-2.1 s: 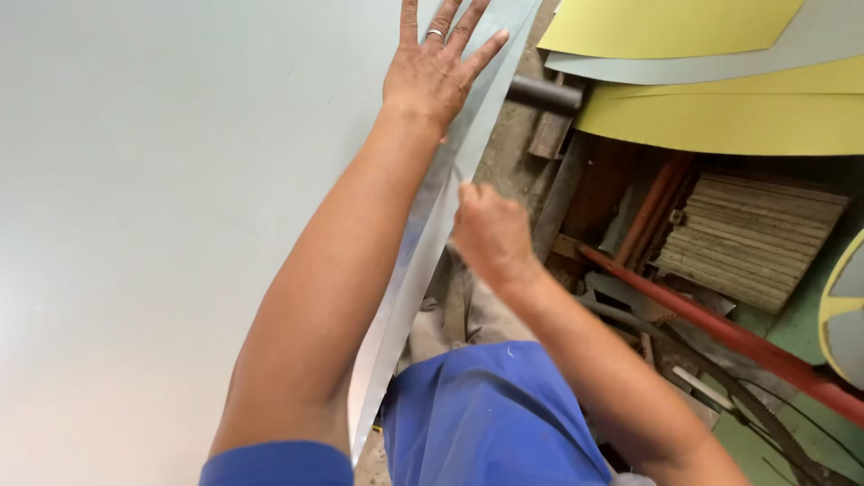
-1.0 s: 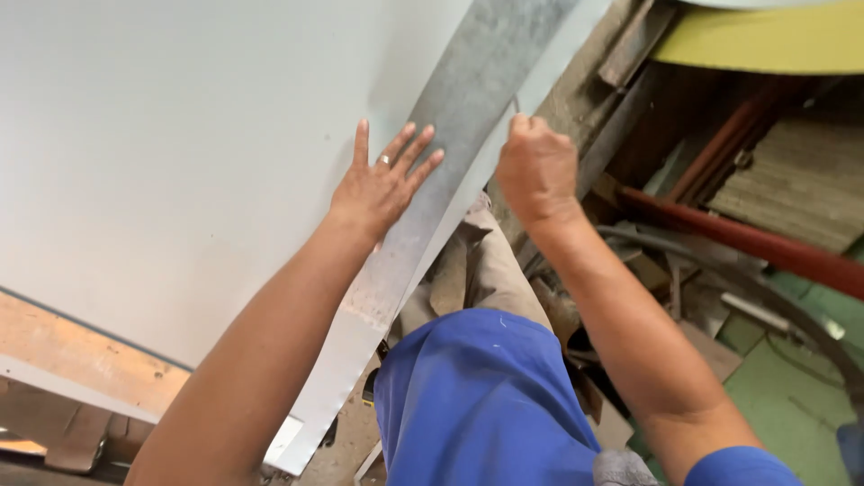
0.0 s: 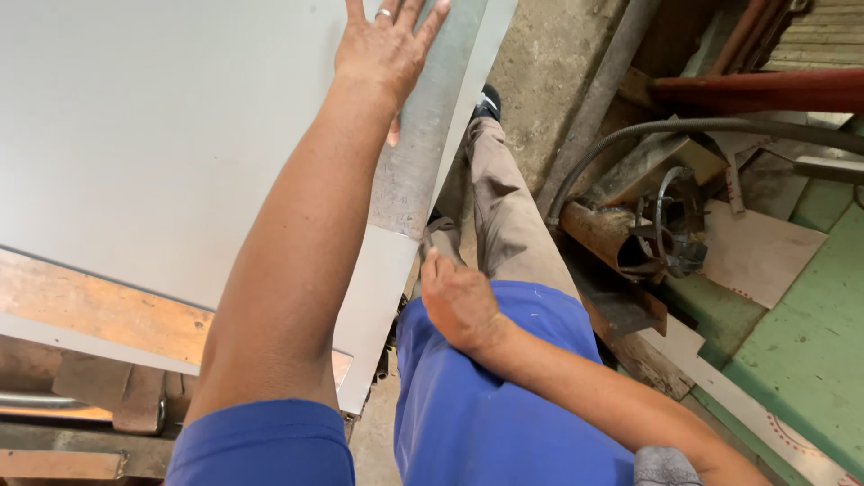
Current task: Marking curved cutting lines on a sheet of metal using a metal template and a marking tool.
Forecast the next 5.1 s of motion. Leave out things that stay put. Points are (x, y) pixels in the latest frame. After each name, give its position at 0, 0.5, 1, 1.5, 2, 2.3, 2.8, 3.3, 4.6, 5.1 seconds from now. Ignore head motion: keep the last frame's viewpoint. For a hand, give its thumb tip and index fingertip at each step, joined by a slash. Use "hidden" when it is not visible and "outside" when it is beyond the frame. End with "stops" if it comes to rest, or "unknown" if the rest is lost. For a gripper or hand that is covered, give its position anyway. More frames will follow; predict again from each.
curved metal template strip: (435, 88) outside outside outside outside outside outside outside outside outside
thin dark metal scriber: (428, 251) (559, 157) outside outside outside outside outside outside outside outside
left hand: (377, 147)/outside (388, 119)/outside outside outside outside outside outside outside outside unknown
right hand: (437, 277)/(434, 250) (564, 172)/(562, 149) outside outside outside outside outside outside outside outside

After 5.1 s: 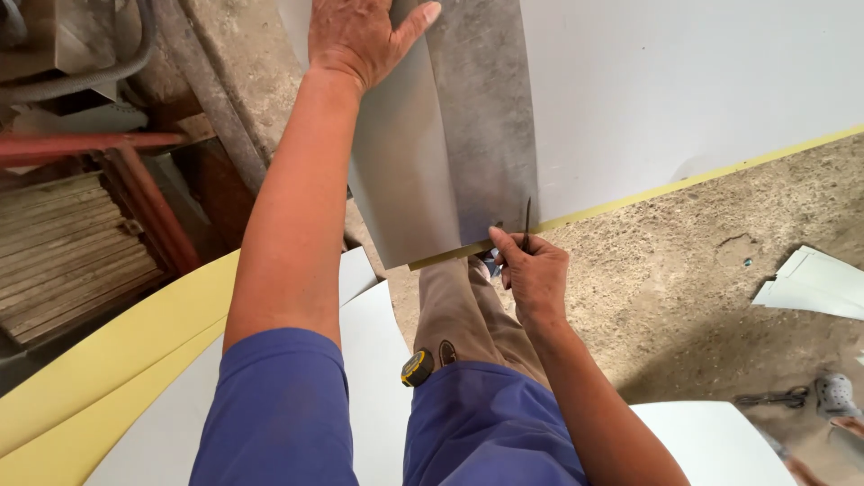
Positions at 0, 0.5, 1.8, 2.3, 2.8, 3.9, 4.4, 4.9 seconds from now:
curved metal template strip: (479, 88) (478, 84) outside (468, 41) (472, 51) outside outside outside
thin dark metal scriber: (527, 227) (527, 229) (522, 233) (525, 233) (528, 230) (519, 236) (604, 187) outside
right hand: (496, 233)/(497, 245) (489, 235)/(494, 246) (490, 238)/(492, 249) (493, 235)/(495, 248) (492, 234)/(495, 247) (488, 239)/(488, 253) (598, 208)/(584, 203) outside

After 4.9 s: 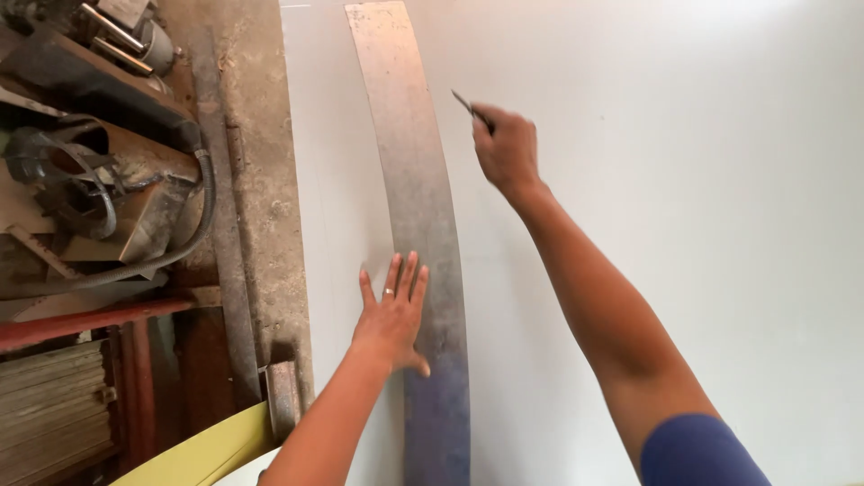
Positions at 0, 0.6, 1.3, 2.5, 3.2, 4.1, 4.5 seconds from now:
thin dark metal scriber: (474, 111) (423, 20) (444, 118) (482, 447) outside outside outside
left hand: (422, 379)/(420, 266) (427, 382)/(426, 275) (423, 380)/(423, 271) (445, 464)/(453, 359) stops
right hand: (477, 118)/(473, 107) (429, 25)/(423, 18) (468, 122)/(450, 126) (489, 468)/(485, 453) outside outside outside

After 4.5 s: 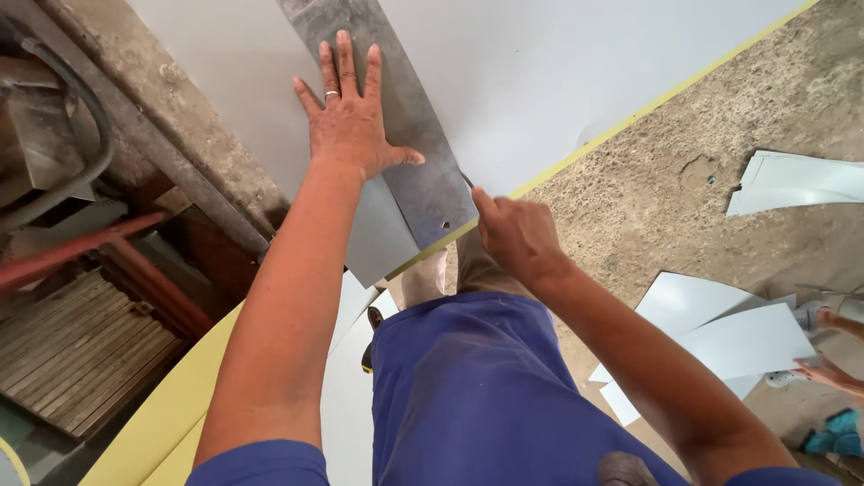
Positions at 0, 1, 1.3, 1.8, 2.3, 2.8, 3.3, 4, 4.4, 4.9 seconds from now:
curved metal template strip: (378, 68) (453, 19) (447, 17) (436, 8) (438, 23) (429, 13) outside stops
thin dark metal scriber: (473, 188) (525, 198) (520, 191) (521, 193) (553, 160) (556, 146) (562, 149) stops
left hand: (420, 166)/(371, 44) (483, 103)/outside (430, 52)/outside (432, 56)/outside (428, 54)/outside stops
right hand: (486, 210)/(479, 191) (506, 206)/(501, 222) (496, 198)/(495, 213) (496, 205)/(497, 212) (521, 177)/(547, 173) (517, 174)/(540, 177) stops

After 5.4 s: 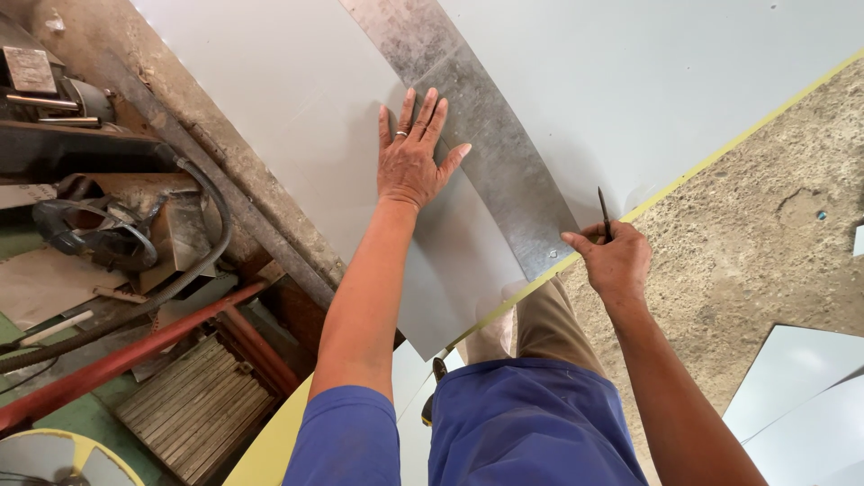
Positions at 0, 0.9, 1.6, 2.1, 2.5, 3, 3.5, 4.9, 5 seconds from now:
curved metal template strip: (450, 70) (448, 80) (445, 77) (415, 54) stops
thin dark metal scriber: (603, 215) (605, 216) (590, 248) (614, 130) outside outside outside (537, 127) (541, 131)
left hand: (466, 146)/(443, 98) (466, 145)/(441, 99) (465, 144)/(440, 99) (458, 144)/(417, 37) (462, 141)/(406, 41) (469, 148)/(423, 61) (471, 144)/(425, 59) (493, 162)/(441, 66) (526, 218)/(474, 110)
right hand: (565, 238)/(586, 242) (566, 239)/(587, 242) (558, 258)/(567, 277) (618, 148)/(615, 142) outside outside outside (550, 137)/(547, 135) (550, 136)/(544, 133)

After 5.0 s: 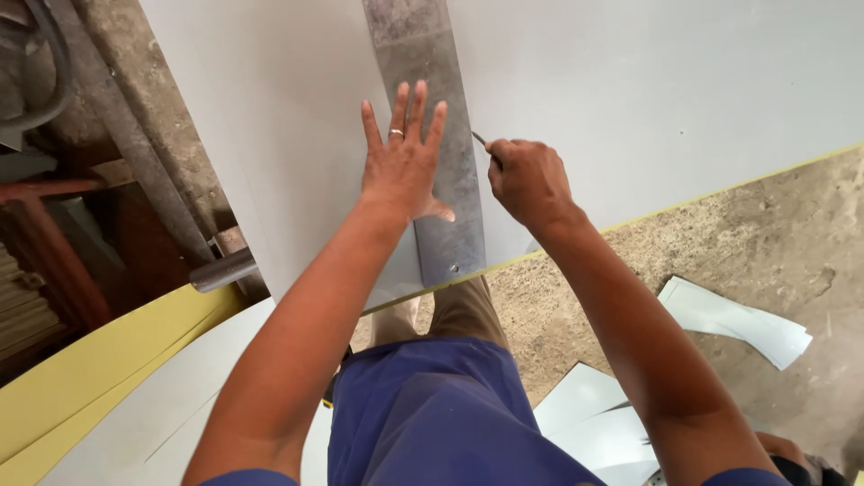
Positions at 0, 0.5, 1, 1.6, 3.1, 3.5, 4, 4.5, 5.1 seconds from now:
curved metal template strip: (416, 61) (416, 61) (416, 61) (452, 97) (504, 89) (500, 43) (501, 40) (501, 42) (505, 80)
thin dark metal scriber: (487, 147) (489, 190) (490, 274) (515, 290) (523, 257) stops
left hand: (445, 223)/(436, 98) (441, 232)/(436, 114) (442, 232)/(437, 115) (464, 225)/(459, 110) (479, 127)/(479, 67) stops
right hand: (493, 156)/(489, 151) (495, 208)/(493, 198) (494, 293)/(494, 281) (524, 308)/(524, 295) (497, 262)/(500, 272) stops

